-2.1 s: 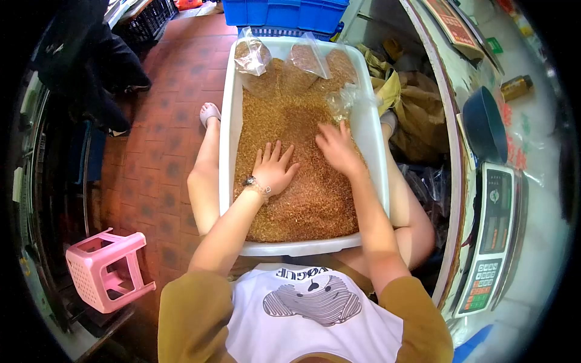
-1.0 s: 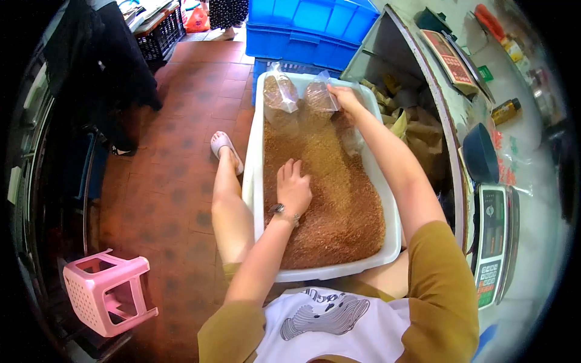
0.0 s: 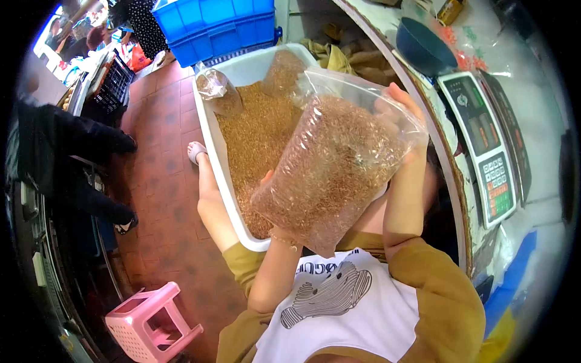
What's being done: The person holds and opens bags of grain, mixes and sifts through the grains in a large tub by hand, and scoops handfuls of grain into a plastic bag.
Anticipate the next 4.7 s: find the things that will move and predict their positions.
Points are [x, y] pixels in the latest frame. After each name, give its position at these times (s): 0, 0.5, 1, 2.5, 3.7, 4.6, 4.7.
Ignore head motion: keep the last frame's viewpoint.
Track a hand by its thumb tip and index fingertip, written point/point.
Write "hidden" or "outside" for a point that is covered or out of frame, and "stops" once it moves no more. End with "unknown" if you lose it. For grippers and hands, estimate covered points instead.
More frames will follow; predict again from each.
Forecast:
clear zip bag of red rice: [334, 162] [278, 143] [286, 141] [288, 171] [294, 176] [310, 170] [306, 178]
left hand: [267, 179]/[297, 151] [210, 193]/[225, 151] [215, 197]/[225, 151] [242, 181]/[256, 147] [232, 190]/[249, 158] [300, 217]/[289, 150] [292, 221]/[287, 157]
right hand: [398, 88]/[382, 92] [338, 133]/[311, 120] [350, 114]/[320, 100] [328, 220]/[330, 142] [337, 204]/[309, 171] [289, 218]/[348, 175] [288, 231]/[338, 183]

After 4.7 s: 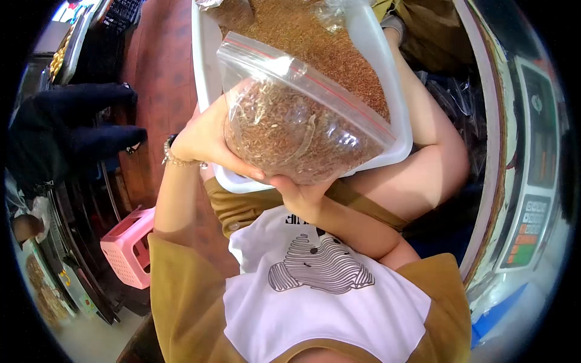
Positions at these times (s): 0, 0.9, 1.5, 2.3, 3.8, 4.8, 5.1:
clear zip bag of red rice: [300, 118] [262, 133] [229, 134] [241, 126] [267, 120] [253, 123] [257, 119]
left hand: [260, 180]/[271, 86] [244, 176]/[240, 104] [272, 169]/[275, 181] [285, 158]/[283, 162] [198, 77]/[236, 73] [213, 71]/[214, 64] [206, 74]/[228, 74]
right hand: [259, 187]/[342, 139] [278, 134]/[291, 130] [280, 179]/[302, 139] [296, 131]/[320, 109] [283, 122]/[257, 111] [258, 122]/[243, 111] [259, 126]/[243, 113]

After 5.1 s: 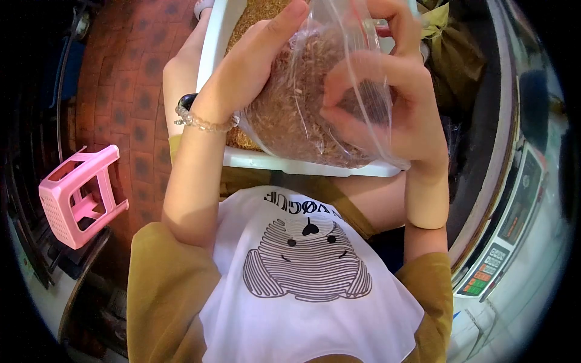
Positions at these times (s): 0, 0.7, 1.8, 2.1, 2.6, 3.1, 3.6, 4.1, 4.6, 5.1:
clear zip bag of red rice: [318, 91] [330, 98] [299, 107] [274, 112] [284, 128] [283, 137] [245, 169] [223, 155] stops
left hand: [271, 3]/[276, 19] [247, 12]/[282, 28] [228, 30]/[257, 33] [181, 51]/[228, 42] [193, 110]/[247, 62] [224, 148]/[228, 120] [172, 218]/[157, 213] [142, 192]/[136, 198] [140, 168]/[137, 187] [143, 159]/[141, 182]
right hand: [335, 104]/[340, 80] [379, 116]/[373, 90] [553, 140]/[555, 146] [544, 125]/[541, 131] [404, 194]/[389, 105] [306, 186]/[325, 159] [255, 242]/[254, 250] [213, 256]/[221, 251] [214, 267]/[214, 254] [213, 273]/[217, 258]

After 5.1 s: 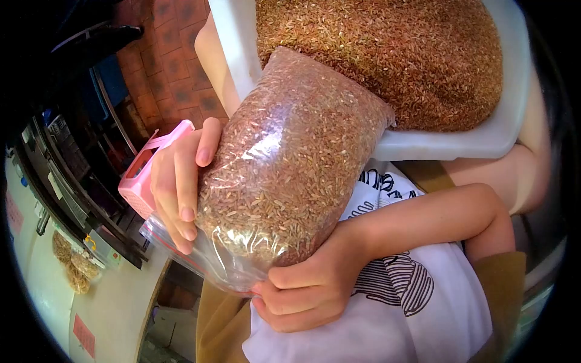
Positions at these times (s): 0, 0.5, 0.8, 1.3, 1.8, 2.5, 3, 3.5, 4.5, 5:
clear zip bag of red rice: [281, 168] [276, 199] [264, 244] [307, 237] [409, 90] [327, 298] [322, 236] [309, 181] [464, 50] [492, 4]
left hand: [178, 232]/[189, 244] [185, 277]/[182, 270] [141, 290]/[132, 259] [122, 225]/[131, 79] outside [259, 167]/outside [296, 102]/[310, 42] [290, 75]/outside outside unknown
right hand: [280, 308]/[285, 295] [308, 304]/[302, 306] [366, 286]/[361, 315] [391, 261]/[432, 300] [501, 195]/[536, 192] unknown

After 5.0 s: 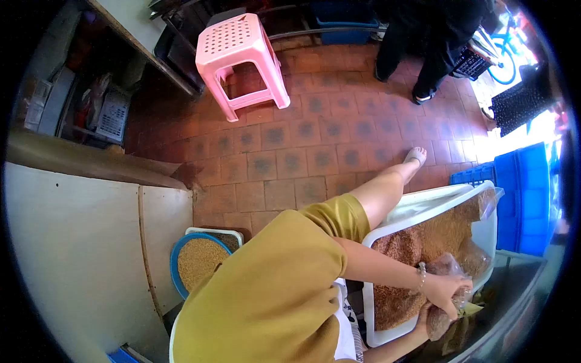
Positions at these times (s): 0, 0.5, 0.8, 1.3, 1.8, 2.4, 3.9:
clear zip bag of red rice: [444, 295] [442, 288] [440, 285] [454, 280] [460, 280] [467, 283] [443, 296]
left hand: [446, 319]/[469, 290] [453, 279]/[457, 255] [447, 277]/[456, 258] [450, 260]/[450, 251] [431, 268]/[434, 252] [442, 262]/[443, 261] [430, 277]/[446, 257]
right hand: [454, 296]/[455, 286] [441, 299]/[437, 284] [430, 295]/[443, 296] [465, 291]/[467, 290] [493, 304]/[494, 302] [484, 316]/[482, 314] [432, 317]/[441, 308]

